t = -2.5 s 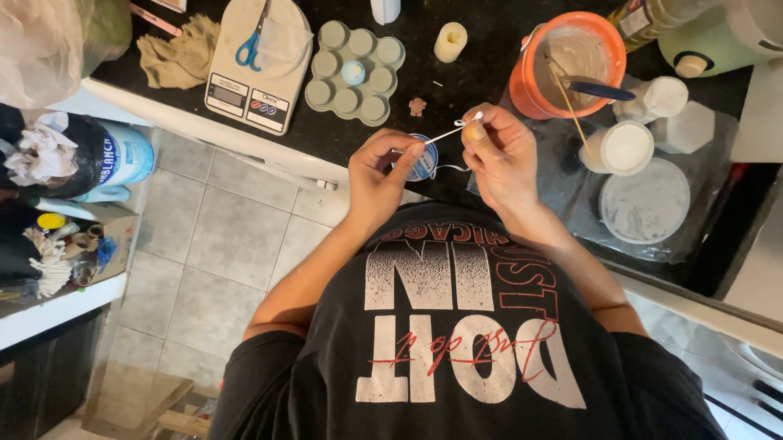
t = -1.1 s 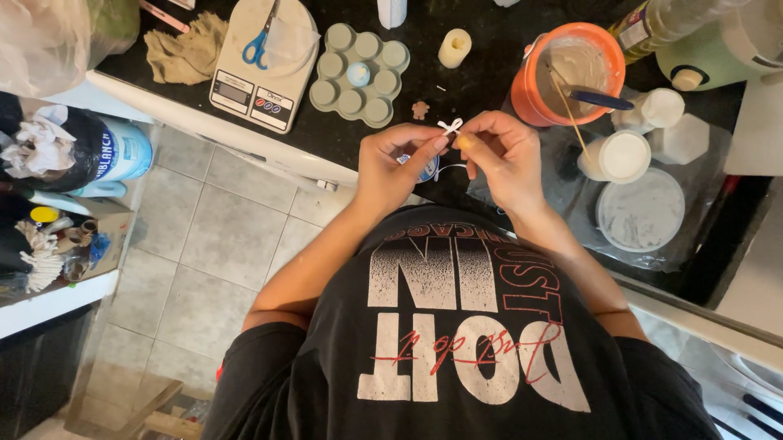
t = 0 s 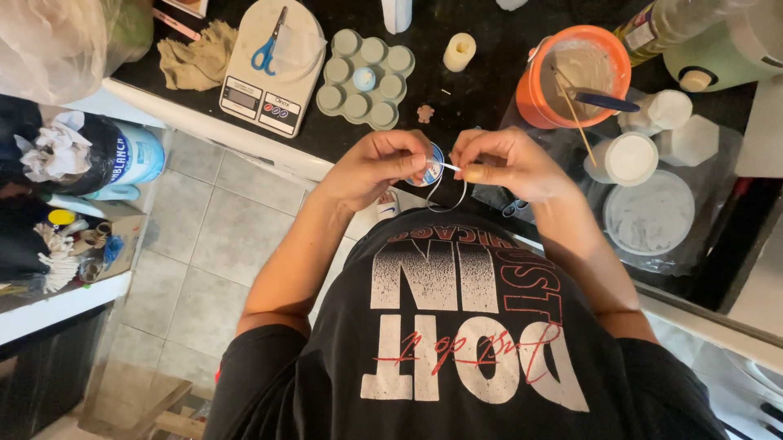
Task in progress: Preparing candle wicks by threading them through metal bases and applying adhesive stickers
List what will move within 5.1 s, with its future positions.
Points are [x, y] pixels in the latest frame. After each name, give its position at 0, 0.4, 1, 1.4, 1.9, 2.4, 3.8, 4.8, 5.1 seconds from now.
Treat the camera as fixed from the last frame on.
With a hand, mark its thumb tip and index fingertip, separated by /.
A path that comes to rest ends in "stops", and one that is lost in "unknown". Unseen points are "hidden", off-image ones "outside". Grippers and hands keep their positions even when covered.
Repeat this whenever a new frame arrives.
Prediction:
white wick string: [448, 166] [439, 150] [442, 160] [441, 169] [450, 165] [454, 150] [444, 145] [442, 159] [438, 169]
left hand: [427, 161]/[427, 161] [420, 144]/[428, 142] [433, 160]/[436, 154] [424, 163]/[426, 158] [422, 161]/[424, 156] [438, 152]/[444, 140] [447, 153]/[444, 143] [444, 162]/[439, 160] [442, 167]/[444, 172]
right hand: [458, 178]/[463, 178] [442, 172]/[447, 161] [446, 180]/[447, 171] [455, 178]/[457, 174] [465, 179]/[465, 174] [465, 154]/[469, 156] [446, 149]/[450, 140] [443, 158]/[446, 155] [446, 157]/[443, 166]

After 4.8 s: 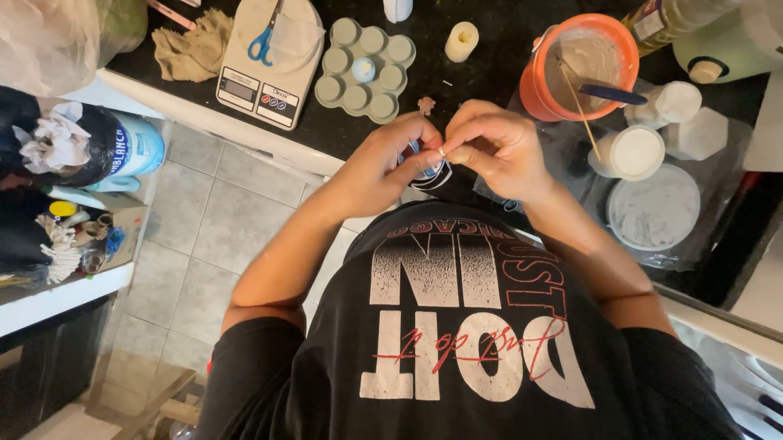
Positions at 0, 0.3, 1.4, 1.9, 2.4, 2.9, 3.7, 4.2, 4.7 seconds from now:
left hand: [444, 156]/[439, 154] [441, 162]/[443, 167] [421, 152]/[437, 138] [443, 162]/[441, 150] [441, 148]/[437, 150] [440, 145]/[434, 149] [441, 153]/[446, 148] [442, 153]/[439, 152] [446, 146]/[445, 142]
right hand: [443, 152]/[445, 149] [445, 152]/[442, 161] [448, 156]/[453, 149] [455, 152]/[461, 149] [449, 149]/[456, 144] [444, 155]/[452, 147] [454, 153]/[461, 153] [449, 152]/[459, 144] [455, 158]/[456, 117]

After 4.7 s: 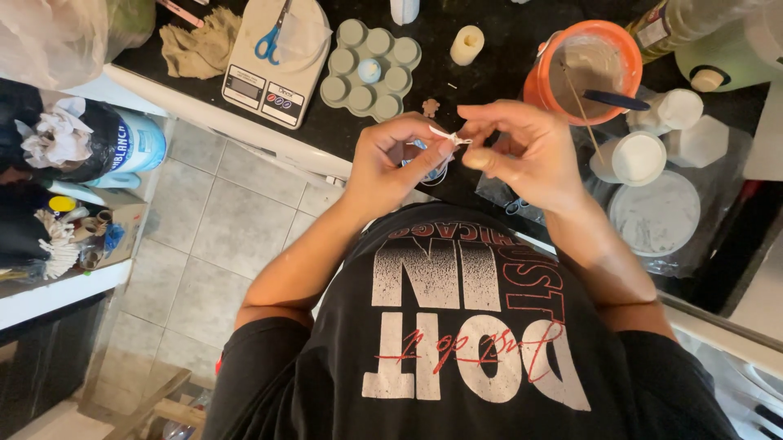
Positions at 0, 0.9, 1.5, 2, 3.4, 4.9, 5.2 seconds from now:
white wick string: [453, 138] [452, 137] [413, 148] [420, 137] [443, 148] [446, 145] [446, 133]
left hand: [452, 145]/[452, 141] [418, 141]/[410, 134] [399, 137]/[418, 142] [393, 137]/[406, 135] [432, 162]/[427, 153] [447, 172]/[432, 147] [445, 157]/[427, 138]
right hand: [460, 158]/[463, 117] [473, 173]/[458, 162] [422, 150]/[425, 155] [435, 152]/[429, 150] [451, 159]/[450, 150] [445, 159]/[446, 137] [443, 137]/[445, 130]

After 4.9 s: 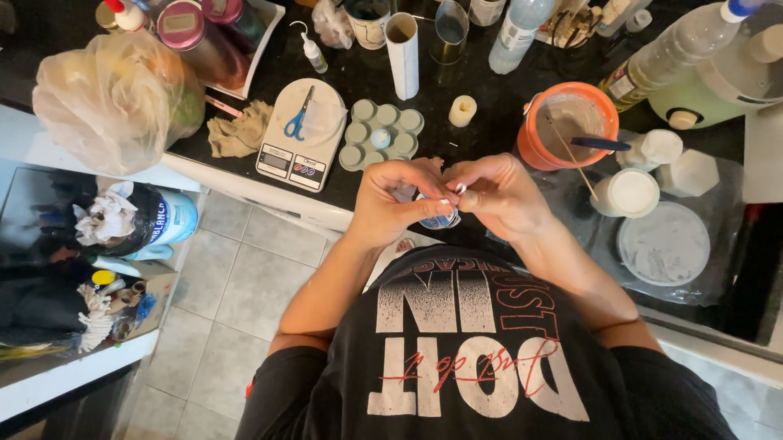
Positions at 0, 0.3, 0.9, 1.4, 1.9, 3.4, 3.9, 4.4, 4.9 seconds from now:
left hand: [458, 214]/[443, 195] [455, 201]/[439, 187] [450, 187]/[435, 167] [455, 206]/[451, 180] [454, 209]/[451, 171] [448, 189]/[444, 181] [455, 184]/[457, 171] [450, 198]/[442, 203] [448, 211]/[452, 204]
right hand: [455, 205]/[454, 187] [452, 187]/[453, 181] [444, 186]/[455, 186] [443, 212]/[453, 204] [440, 212]/[449, 204] [449, 198]/[455, 188] [461, 181]/[466, 174] [451, 197]/[454, 193] [455, 188]/[454, 200]

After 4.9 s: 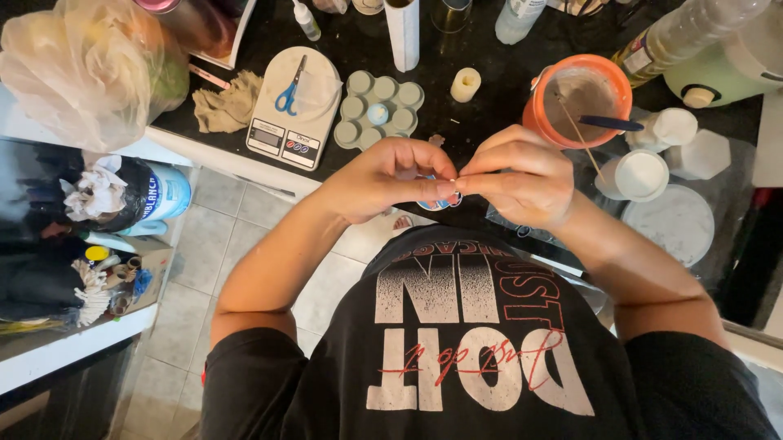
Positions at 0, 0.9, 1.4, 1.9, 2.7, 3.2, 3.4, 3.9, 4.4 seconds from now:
white wick string: [454, 182] [457, 185] [459, 176] [461, 169] [460, 159] [460, 163] [461, 144] [438, 164] [410, 184]
left hand: [452, 197]/[457, 189] [453, 184]/[458, 182] [450, 177]/[456, 176] [454, 173]/[457, 173] [455, 166]/[453, 163] [456, 158]/[458, 155] [440, 153]/[442, 144] [401, 184]/[402, 174] [388, 160]/[410, 185]
right hand: [460, 172]/[459, 186] [460, 169]/[457, 177] [476, 171]/[477, 178] [465, 157]/[470, 170] [471, 148]/[464, 166] [471, 173]/[459, 154] [466, 170]/[461, 176] [467, 159]/[461, 167] [439, 159]/[441, 165]

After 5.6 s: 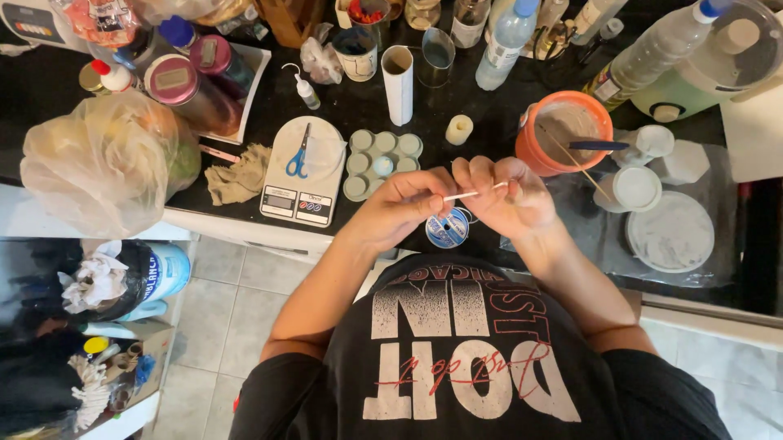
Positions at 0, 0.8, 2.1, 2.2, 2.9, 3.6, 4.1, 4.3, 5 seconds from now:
white wick string: [470, 193] [488, 203] [504, 203] [505, 202] [500, 206] [493, 223] [499, 248] [497, 252] [495, 234]
left hand: [442, 201]/[448, 198] [494, 210]/[481, 180] [502, 214]/[503, 208] [505, 215]/[505, 207] [503, 210]/[502, 208] [498, 230]/[494, 219] [497, 256]/[495, 213] [494, 261]/[496, 213] [492, 249]/[487, 204]
right hand: [513, 189]/[501, 197] [499, 205]/[496, 204] [496, 212]/[502, 203] [500, 209]/[502, 197] [495, 205]/[503, 205] [492, 230]/[497, 221] [495, 245]/[502, 247] [502, 240]/[506, 249] [494, 233]/[505, 232]

